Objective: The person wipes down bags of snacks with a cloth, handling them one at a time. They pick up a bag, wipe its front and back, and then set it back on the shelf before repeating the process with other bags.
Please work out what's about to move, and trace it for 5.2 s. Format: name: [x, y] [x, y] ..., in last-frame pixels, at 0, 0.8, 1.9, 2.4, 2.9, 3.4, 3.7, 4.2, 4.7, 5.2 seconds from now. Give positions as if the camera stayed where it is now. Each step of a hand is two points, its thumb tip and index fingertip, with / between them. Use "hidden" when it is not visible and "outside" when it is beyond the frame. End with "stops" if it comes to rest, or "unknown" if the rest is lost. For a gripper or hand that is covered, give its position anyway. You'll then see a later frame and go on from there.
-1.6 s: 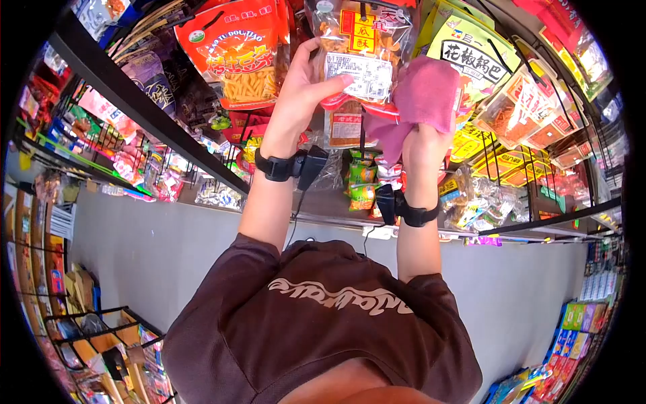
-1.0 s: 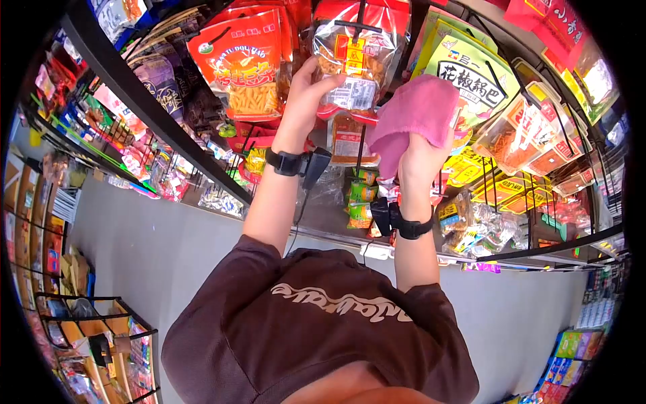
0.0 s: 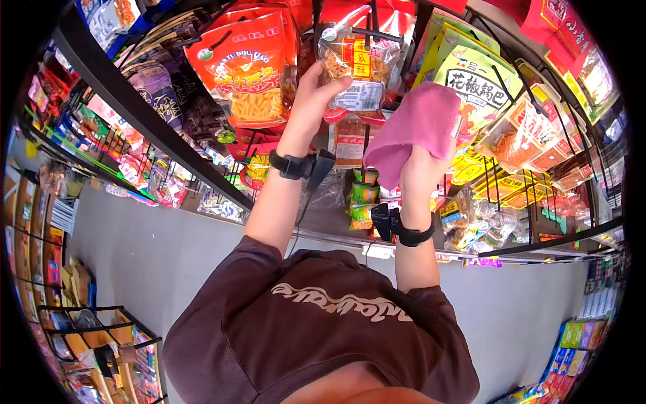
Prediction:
pink cleaning cloth: [416, 125] [407, 88] [425, 98] [390, 93] [378, 97] [384, 91] [389, 100] [377, 97] [373, 95] [378, 98]
clear red-edged snack bag with yellow label: [357, 63] [354, 79] [354, 70] [321, 62] [320, 62] [320, 63] [326, 69] [327, 64] [325, 57] [330, 63]
left hand: [350, 79]/[345, 59] [319, 67]/[347, 58] [308, 95]/[341, 78] [277, 83]/[351, 53] [284, 82]/[354, 55] [276, 88]/[351, 59] [286, 125]/[355, 71] [328, 103]/[360, 82] [324, 91]/[357, 72] [338, 103]/[359, 77]
right hand: [414, 129]/[431, 113] [396, 101]/[399, 68] [400, 63]/[405, 46] [395, 77]/[401, 47] [383, 72]/[380, 39] [394, 67]/[394, 48] [399, 82]/[398, 65] [375, 89]/[380, 59] [370, 74]/[377, 45] [380, 81]/[384, 55]

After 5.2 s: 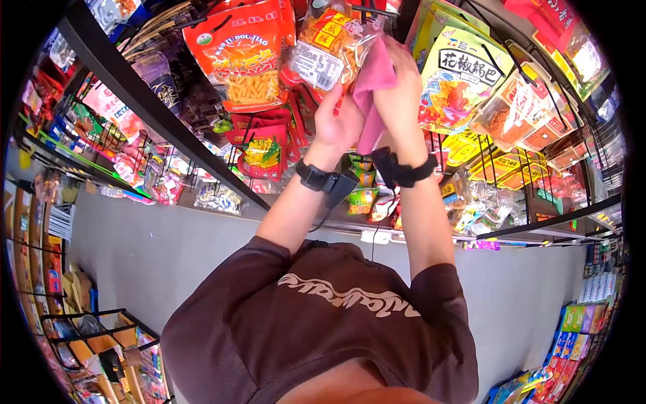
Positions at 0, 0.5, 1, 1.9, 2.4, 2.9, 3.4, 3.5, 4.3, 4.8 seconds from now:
pink cleaning cloth: [374, 76] [436, 130] [467, 151] [436, 143] [455, 154] [497, 155] [495, 133] [491, 130] [464, 106] [468, 109]
clear red-edged snack bag with yellow label: [329, 42] [340, 47] [346, 46] [348, 55] [365, 55] [352, 46] stops
green rice cracker bag: [458, 79] [458, 79] [458, 79] [458, 79] [458, 79] [465, 91] [466, 89] [466, 88] [483, 84] [488, 87]
left hand: [337, 80]/[355, 57] [369, 91]/[364, 69] [323, 79]/[336, 65] [309, 75]/[344, 65] [359, 97]/[378, 98] [436, 116]/[395, 82] [434, 108]/[399, 81] [432, 105]/[394, 79] [430, 108]/[434, 93] [427, 104]/[438, 96]
right hand: [376, 60]/[379, 35] [460, 116]/[454, 93] [495, 145]/[490, 122] [472, 126]/[457, 105] [461, 146]/[467, 133] [520, 154]/[514, 139] [498, 118]/[500, 109] [494, 117]/[496, 109] [456, 113]/[469, 90] [441, 124]/[448, 92]

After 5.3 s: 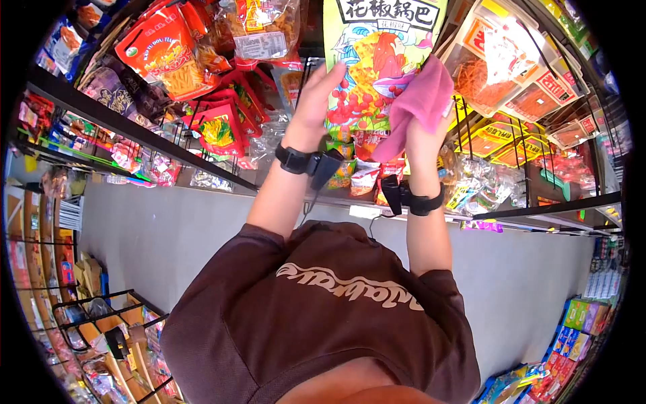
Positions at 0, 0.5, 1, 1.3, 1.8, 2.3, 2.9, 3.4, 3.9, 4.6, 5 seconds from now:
pink cleaning cloth: [420, 103] [427, 112] [430, 120] [439, 109] [442, 95] [447, 79] [434, 60] [441, 53] [454, 100] [438, 86] [434, 105]
green rice cracker bag: [378, 56] [399, 66] [404, 60] [398, 50] [382, 43] [387, 48] [389, 47] [403, 51] [397, 62] [394, 59] [386, 42]
left hand: [336, 59]/[357, 51] [379, 79]/[359, 41] [395, 86]/[350, 34] [371, 72]/[330, 30] [329, 20]/[348, 23] [348, 23]/[370, 22] [348, 21]/[379, 16] [345, 30]/[392, 21] [353, 42]/[360, 36] [367, 49]/[365, 37] [351, 36]/[342, 24]
right hand: [413, 89]/[425, 74] [421, 78]/[407, 50] [416, 86]/[413, 57] [425, 84]/[421, 60] [447, 81]/[454, 69] [437, 61]/[443, 47] [407, 57]/[428, 27] [415, 50]/[426, 23] [433, 94]/[447, 76] [413, 52]/[399, 40] [427, 77]/[419, 62]

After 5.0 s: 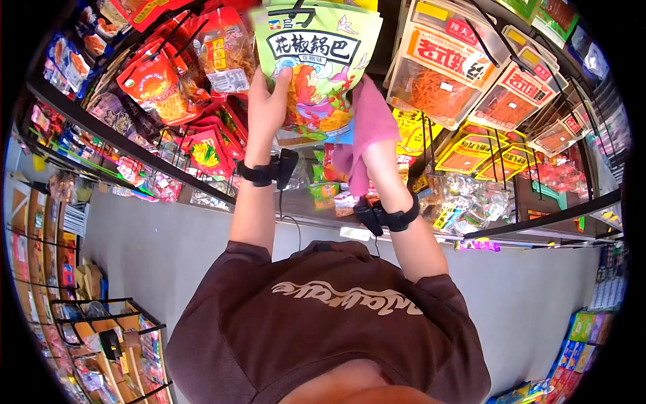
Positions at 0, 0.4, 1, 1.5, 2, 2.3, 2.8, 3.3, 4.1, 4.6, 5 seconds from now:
pink cleaning cloth: [369, 121] [377, 102] [392, 92] [407, 89] [429, 65] [432, 59] [394, 69] [395, 52] [399, 67] [420, 78] [400, 86]
green rice cracker bag: [317, 69] [313, 62] [314, 64] [313, 62] [320, 61] [320, 61] [300, 76] [299, 77] [294, 77] [296, 72] [306, 76]
yellow rice cracker bag: [320, 1] [320, 1] [320, 1] [378, 53] [389, 61] [383, 61] [387, 22] [369, 89] [375, 34] [377, 66] [400, 53]
left hand: [290, 67]/[285, 57] [309, 78]/[296, 58] [299, 76]/[297, 57] [307, 75]/[275, 51] [387, 116]/[389, 108] [353, 80]/[365, 70] [357, 66]/[375, 57] [353, 61]/[372, 48] [345, 69]/[364, 55] [347, 84]/[362, 74] [350, 130]/[372, 128]
right hand: [358, 95]/[354, 82] [376, 75]/[372, 69] [383, 69]/[383, 68] [395, 70]/[395, 64] [419, 51]/[411, 29] [419, 47]/[414, 27] [370, 82]/[379, 57] [375, 52]/[393, 17] [376, 74]/[391, 48] [416, 68]/[413, 59] [409, 68]/[412, 59]

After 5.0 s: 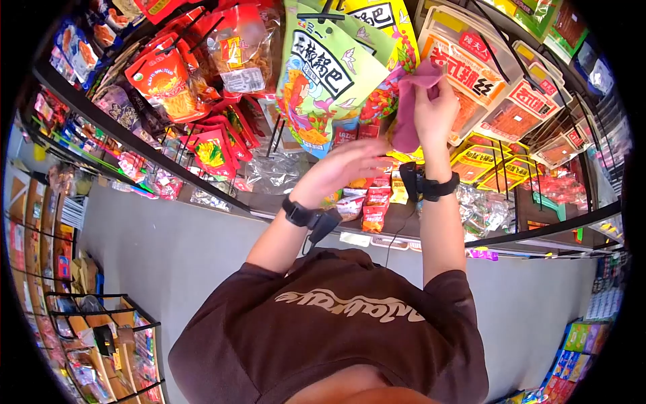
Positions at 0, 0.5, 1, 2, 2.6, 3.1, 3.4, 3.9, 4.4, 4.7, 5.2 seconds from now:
pink cleaning cloth: [412, 96] [387, 124] [382, 110] [480, 144] [476, 116] [475, 140] [490, 139] [486, 158] [473, 158] [501, 136] [488, 131]
green rice cracker bag: [321, 81] [330, 78] [335, 59] [349, 69] stops
orange and clear spicy strip bag: [464, 77] [464, 77] [464, 77] [474, 97] [468, 104] [478, 105] [474, 119] [481, 115] [457, 100] [449, 87] [450, 96]
left hand: [363, 137]/[382, 136] [292, 89]/[309, 53] [304, 55]/[317, 26] [447, 116]/[443, 113] [435, 107]/[442, 94] [430, 110]/[446, 100] [434, 110]/[453, 101] [450, 142]/[443, 116] [428, 116]/[408, 94] [420, 105]/[404, 84] [415, 93]/[416, 86]
right hand: [422, 79]/[425, 70] [386, 83]/[379, 75] [386, 78]/[384, 72] [518, 137]/[509, 122] [456, 117]/[464, 83] [446, 150]/[457, 112] [489, 125]/[495, 106] [496, 141]/[495, 133] [483, 140]/[485, 126] [519, 128]/[513, 112] [479, 116]/[484, 99]

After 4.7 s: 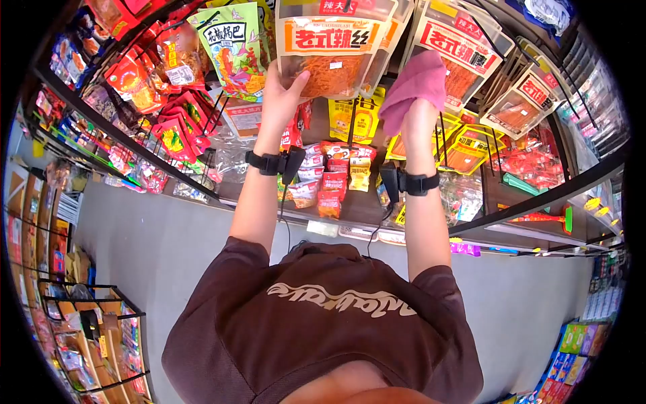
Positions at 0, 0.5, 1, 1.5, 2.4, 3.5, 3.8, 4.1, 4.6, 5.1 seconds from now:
pink cleaning cloth: [414, 88] [391, 83] [386, 85] [424, 72] [419, 97] [428, 143] [440, 153] [411, 145] [388, 157] [367, 125]
orange and clear spicy strip bag: [329, 45] [340, 56] [344, 55] [345, 47] [347, 70] [274, 128] [260, 109] [308, 160] hidden hidden
orange and clear spicy strip bag: [389, 45] [392, 39] [395, 33] [411, 40] [421, 43] [395, 86] [410, 95] [351, 104] [361, 105] [356, 98]
left hand: [305, 69]/[291, 54] [305, 60]/[312, 56] [308, 50]/[321, 50] [302, 52]/[308, 58] [297, 79]/[295, 76] [242, 139]/[251, 140] [249, 142]/[251, 123] [321, 142]/[328, 126] [319, 128]/[340, 120] [333, 146]/[340, 122]
right hand: [432, 74]/[428, 62] [375, 69]/[382, 51] [373, 72]/[372, 61] [419, 66]/[423, 59] [417, 82]/[422, 71] [435, 121]/[442, 109] [449, 127]/[450, 118] [408, 128]/[415, 109] [353, 182]/[349, 143] [333, 150]/[325, 101]

